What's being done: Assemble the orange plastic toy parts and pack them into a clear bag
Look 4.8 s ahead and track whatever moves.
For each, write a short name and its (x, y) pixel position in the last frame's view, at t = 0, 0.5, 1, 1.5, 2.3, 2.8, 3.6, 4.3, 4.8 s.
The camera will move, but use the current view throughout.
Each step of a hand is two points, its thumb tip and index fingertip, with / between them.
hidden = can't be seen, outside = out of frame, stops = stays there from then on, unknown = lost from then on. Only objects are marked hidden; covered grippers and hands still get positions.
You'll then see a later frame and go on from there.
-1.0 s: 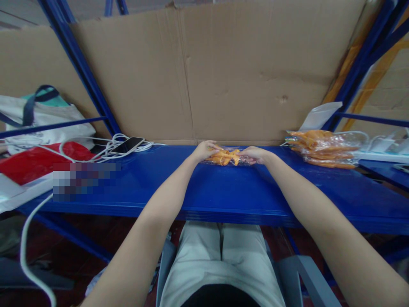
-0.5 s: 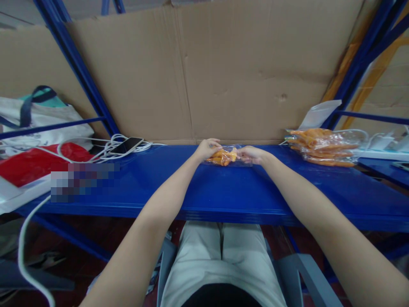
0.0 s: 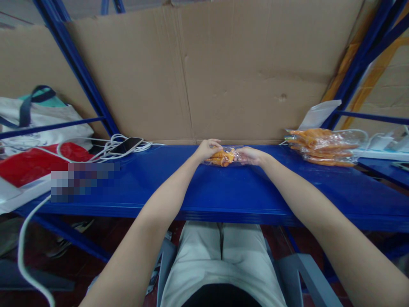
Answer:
clear bag of orange toy parts: (225, 157) (225, 158) (219, 157) (218, 156) (218, 156) (216, 154) (226, 165) stops
left hand: (221, 149)/(222, 149) (220, 151)/(222, 152) (208, 145)/(208, 146) (211, 145)/(214, 150) (214, 149)/(211, 149) (202, 147)/(205, 144) (217, 153)/(215, 153) (216, 150)/(215, 150) (212, 153)/(211, 152)
right hand: (231, 152)/(232, 154) (228, 158)/(232, 160) (228, 159)/(231, 161) (227, 155)/(230, 160) (232, 148)/(234, 152) (231, 149)/(232, 151) (242, 148)/(254, 150) (238, 150)/(240, 152) (235, 153)/(237, 155)

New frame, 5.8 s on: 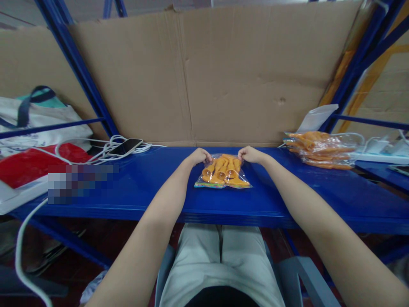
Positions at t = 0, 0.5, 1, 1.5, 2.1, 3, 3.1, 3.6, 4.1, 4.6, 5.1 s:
clear bag of orange toy parts: (224, 171) (224, 171) (223, 173) (222, 176) (222, 175) (229, 163) (229, 164) (229, 162) (228, 160) stops
left hand: (205, 160)/(211, 161) (216, 157)/(213, 161) (217, 158)/(228, 159) (219, 158)/(225, 161) (215, 160)/(217, 164) (220, 152)/(217, 158) (220, 152)/(217, 159) (220, 152)/(218, 159) (219, 151)/(219, 155) (218, 151)/(217, 157) (216, 150)/(215, 156)
right hand: (244, 159)/(241, 161) (229, 157)/(237, 159) (228, 158)/(230, 159) (227, 158)/(231, 164) (226, 158)/(232, 163) (238, 151)/(238, 152) stops

